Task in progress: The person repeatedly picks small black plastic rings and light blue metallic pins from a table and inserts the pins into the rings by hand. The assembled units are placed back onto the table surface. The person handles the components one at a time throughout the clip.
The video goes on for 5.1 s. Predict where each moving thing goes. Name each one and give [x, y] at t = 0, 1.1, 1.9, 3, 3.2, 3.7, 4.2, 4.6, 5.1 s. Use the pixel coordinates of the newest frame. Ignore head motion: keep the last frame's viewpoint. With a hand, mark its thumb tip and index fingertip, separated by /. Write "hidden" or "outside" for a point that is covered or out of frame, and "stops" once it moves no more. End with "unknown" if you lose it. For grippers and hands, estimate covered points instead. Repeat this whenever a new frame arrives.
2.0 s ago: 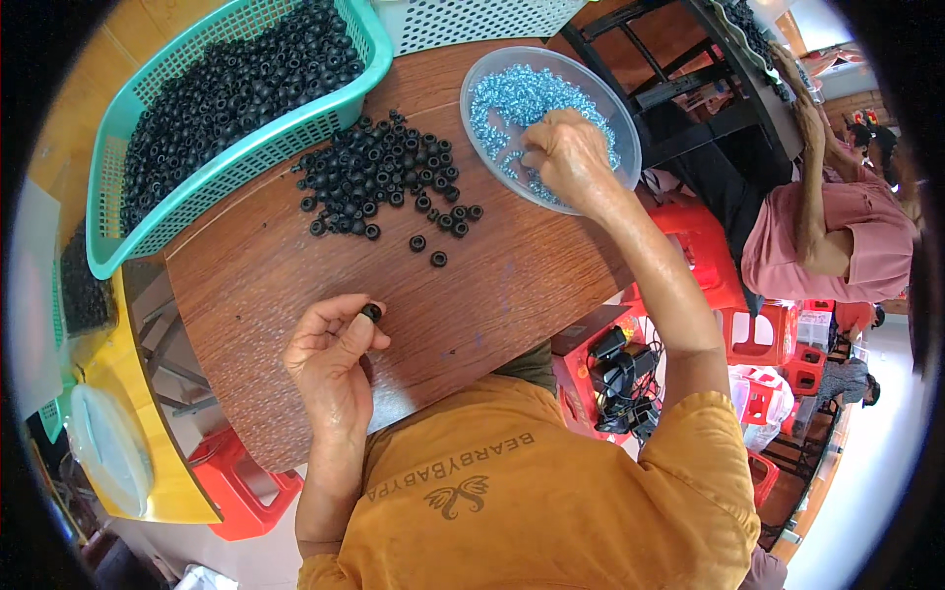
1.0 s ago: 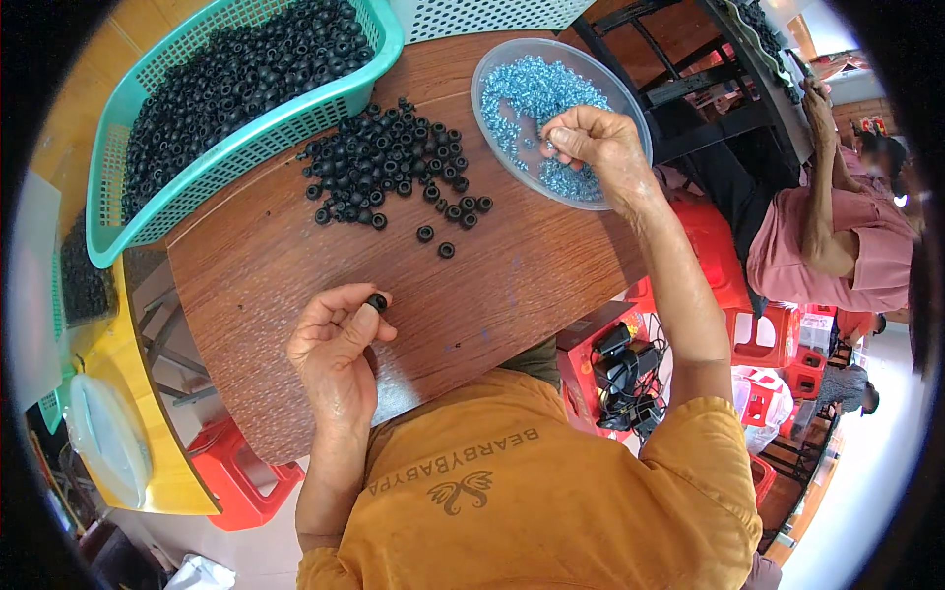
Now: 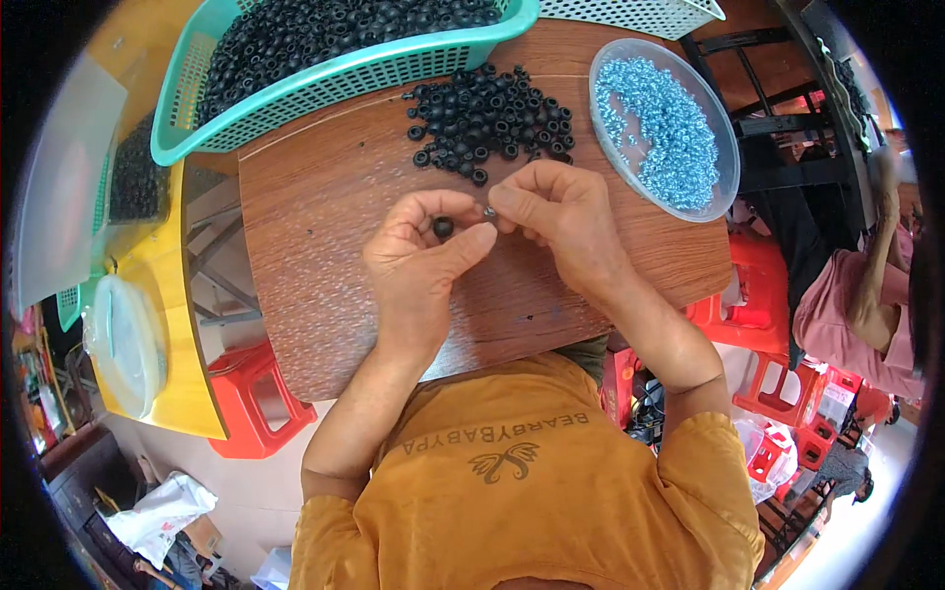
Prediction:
black plastic ring: [443, 226] [457, 208] hidden [446, 221] [447, 226] [457, 230] [464, 235] [473, 266] [468, 253]
light blue metallic pin: [489, 212] [488, 195] [510, 172] [486, 218] [490, 219] [489, 226] hidden hidden hidden
left hand: [486, 225]/[471, 205] [496, 200]/[491, 179] [451, 174]/[464, 174] [430, 216]/[452, 196] [436, 226]/[456, 201] [447, 234]/[455, 208] [459, 240]/[456, 219] [476, 275]/[469, 251] [464, 258]/[458, 239]
right hand: [498, 194]/[502, 209] [507, 191]/[504, 197] [527, 170]/[526, 165] [503, 217]/[498, 210] [506, 218]/[502, 211] [507, 225]/[503, 218] [485, 241]/[490, 233] [487, 267]/[495, 260] [558, 184]/[563, 176]

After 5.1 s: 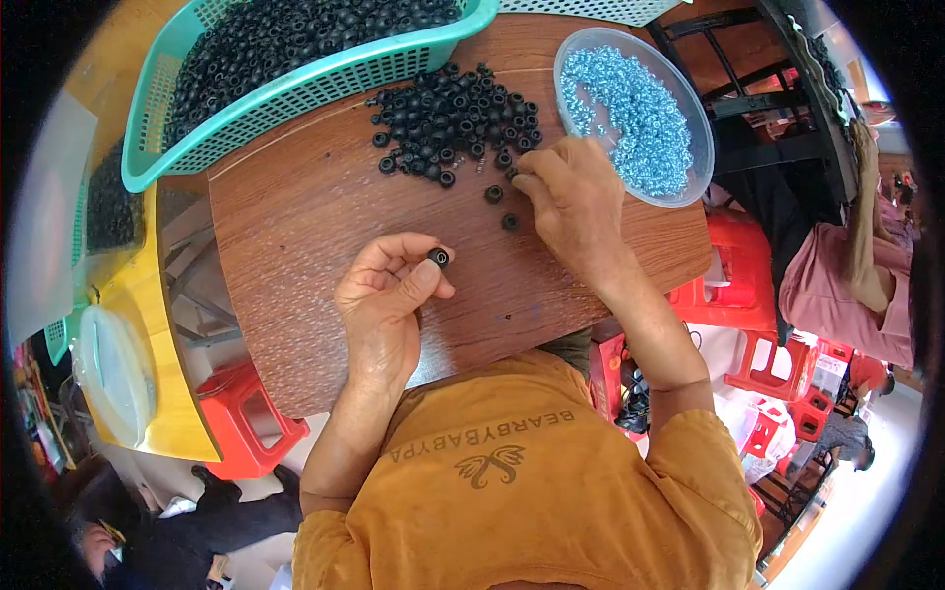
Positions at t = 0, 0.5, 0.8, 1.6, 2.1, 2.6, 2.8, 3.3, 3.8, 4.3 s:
small black plastic cap: hidden hidden [464, 231] hidden hidden hidden hidden [446, 249] [436, 258] hidden
right hand: [526, 180]/[530, 172] [523, 173]/[525, 173] [479, 239]/[475, 223] [465, 252]/[459, 243] [460, 252]/[454, 244] [460, 243]/[455, 231] [475, 242]/[467, 228] [460, 256]/[458, 241] [455, 258]/[452, 250] [459, 263]/[449, 246]

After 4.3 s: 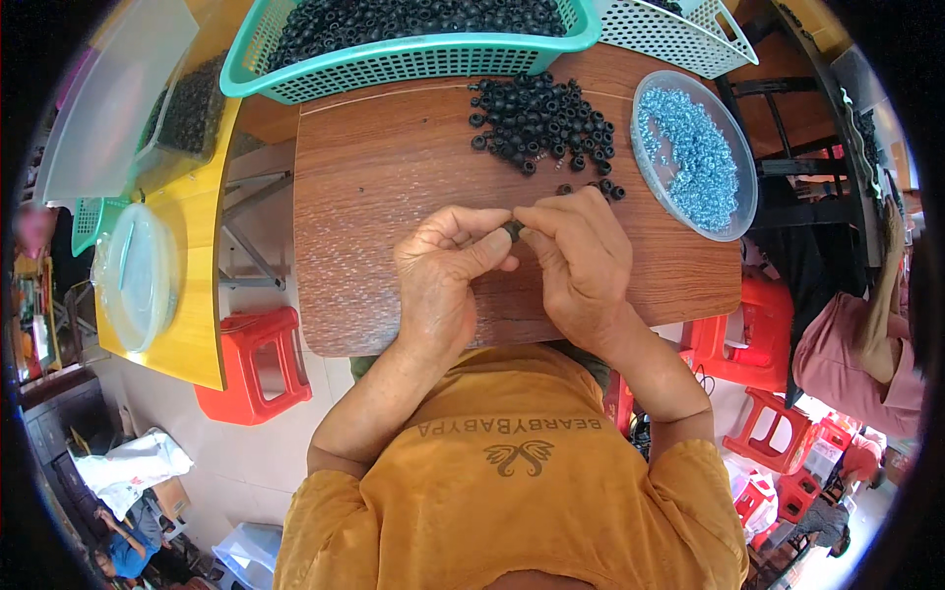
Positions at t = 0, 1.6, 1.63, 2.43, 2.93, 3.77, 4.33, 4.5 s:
black plastic ring: [511, 230] [636, 174] [655, 155] hidden hidden hidden hidden hidden
black plastic ring: hidden hidden hidden [541, 221] [524, 213] [514, 227] [498, 215] [500, 215]
left hand: [504, 234]/[500, 217] [546, 242]/[548, 208] [550, 239]/[560, 207] [533, 222]/[529, 207] [509, 212]/[512, 199] [517, 236]/[514, 216] [495, 222]/[491, 203] [496, 222]/[495, 204]
right hand: [534, 235]/[533, 213] [622, 189]/[639, 172] [643, 169]/[661, 153] [664, 56]/[668, 42] [542, 225]/[543, 206] [538, 230]/[533, 227] [564, 176]/[568, 172] [567, 175]/[569, 171]

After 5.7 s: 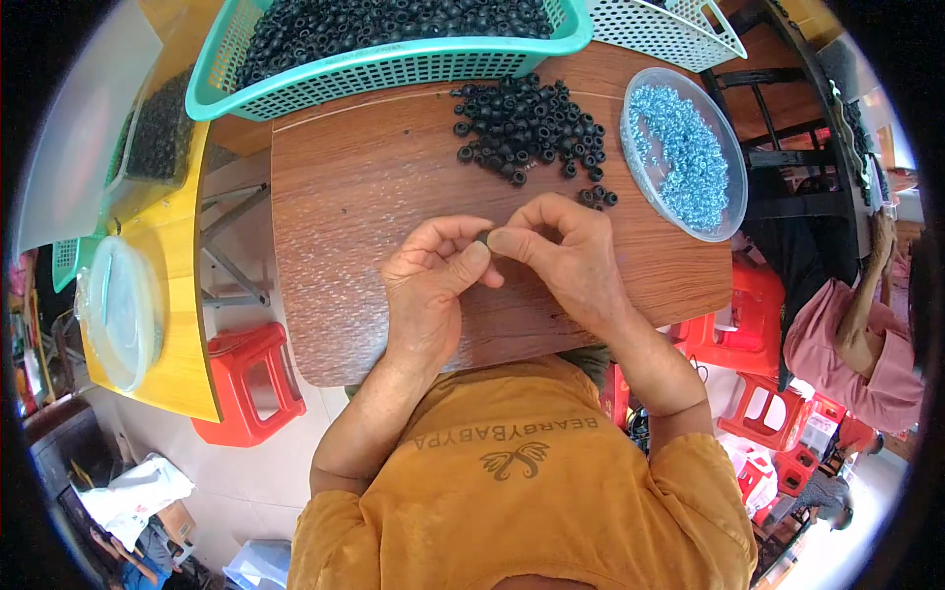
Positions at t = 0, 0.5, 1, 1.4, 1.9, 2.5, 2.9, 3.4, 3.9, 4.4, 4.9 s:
black plastic ring: [483, 237] [460, 226] [459, 228] [454, 230] [478, 230] [498, 235] [497, 235] [505, 238] [507, 239] [508, 236] [515, 233]
small black plastic cap: hidden hidden hidden hidden [510, 210] [511, 235] [512, 235] [515, 238] [517, 236] hidden hidden
left hand: [481, 247]/[481, 225] [454, 233]/[454, 217] [454, 235]/[454, 218] [450, 236]/[449, 219] [471, 235]/[473, 217] [492, 239]/[494, 219] [492, 240]/[496, 222] [497, 243]/[500, 226] [499, 241]/[503, 228] [501, 238]/[504, 227] [507, 235]/[511, 225]
right hand: [502, 238]/[510, 237] [496, 172]/[494, 166] [484, 186]/[489, 181] [479, 202]/[481, 193] [517, 223]/[516, 206] [522, 243]/[519, 224] [525, 246]/[520, 229] [526, 251]/[524, 234] [528, 244]/[524, 228] [526, 246]/[524, 230] [534, 245]/[536, 227]

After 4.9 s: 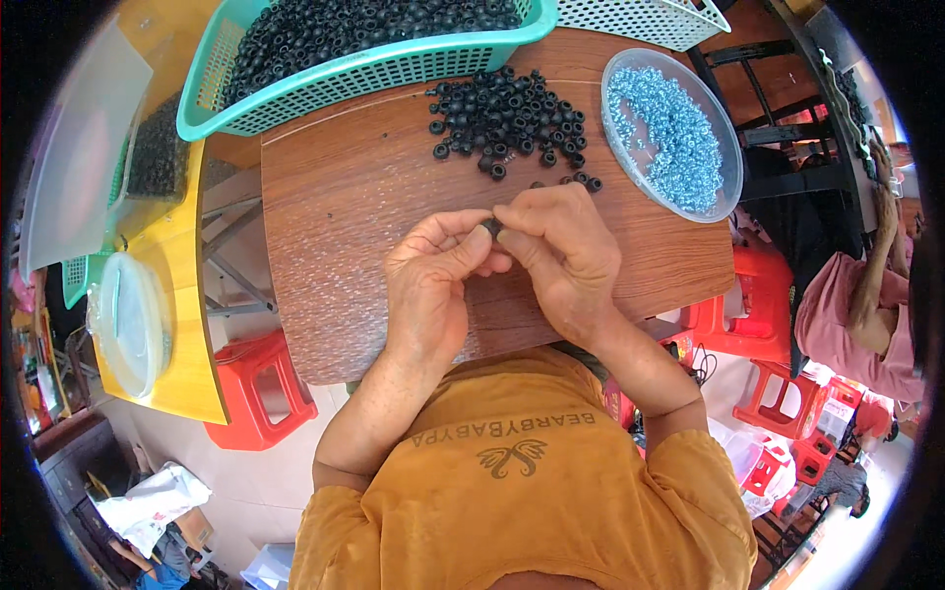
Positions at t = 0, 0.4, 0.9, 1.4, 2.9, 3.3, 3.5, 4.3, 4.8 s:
black plastic ring: [490, 226] [493, 223] [510, 230] hidden hidden hidden hidden hidden hidden
black plastic ring: hidden hidden hidden hidden [473, 207] [478, 225] [473, 227] [445, 225] [446, 220]
left hand: [482, 228]/[488, 218] [481, 223]/[488, 219] [494, 228]/[511, 240] [497, 246]/[512, 255] [476, 215]/[475, 201] [462, 222]/[464, 211] [462, 230]/[466, 218] [432, 225]/[447, 207] [436, 221]/[447, 207]
right hand: [511, 237]/[508, 217] [506, 245]/[513, 212] [510, 241]/[527, 214] [505, 269]/[522, 245] [569, 171]/[573, 162] [498, 232]/[498, 212] [491, 237]/[491, 222] [537, 167]/[527, 164] [507, 192]/[513, 191]

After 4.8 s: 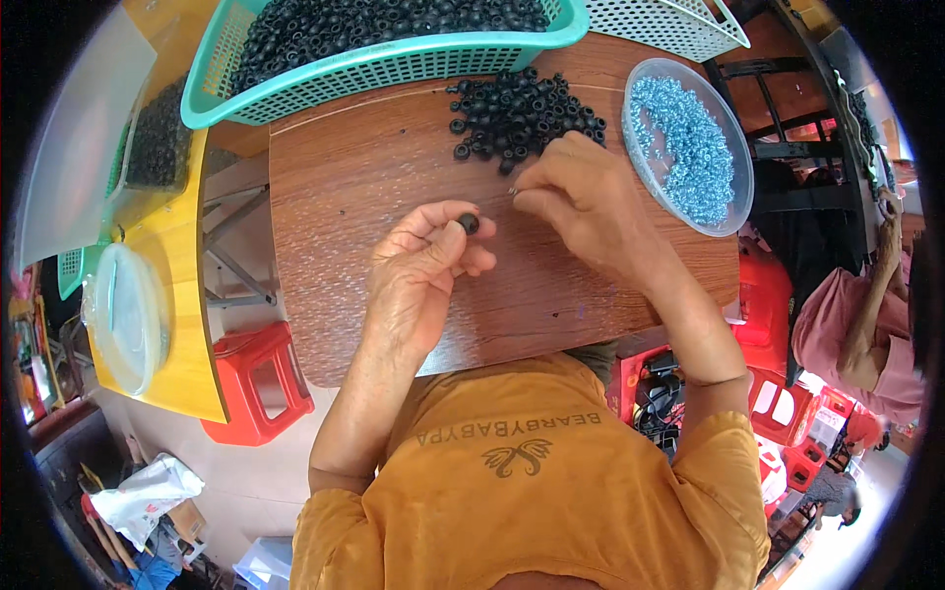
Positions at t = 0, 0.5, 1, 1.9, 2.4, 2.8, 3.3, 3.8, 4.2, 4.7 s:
black plastic ring: [467, 223] [483, 235] [473, 236] [438, 205] [440, 208] [455, 214] [476, 230] [491, 238] [493, 231] [507, 235]
left hand: [458, 224]/[468, 209] [482, 242]/[480, 221] [471, 241]/[473, 223] [431, 208]/[436, 195] [432, 210]/[438, 195] [448, 218]/[451, 200] [465, 234]/[469, 213] [488, 239]/[487, 218] [485, 238]/[488, 219] [489, 238]/[496, 225]
right hand: [530, 198]/[536, 196] [503, 243]/[513, 237] [509, 211]/[516, 206] [491, 154]/[484, 148] [489, 161]/[487, 159] [482, 214]/[486, 194] [499, 236]/[494, 221] [513, 238]/[509, 227] [515, 240]/[516, 224] [517, 246]/[527, 221]

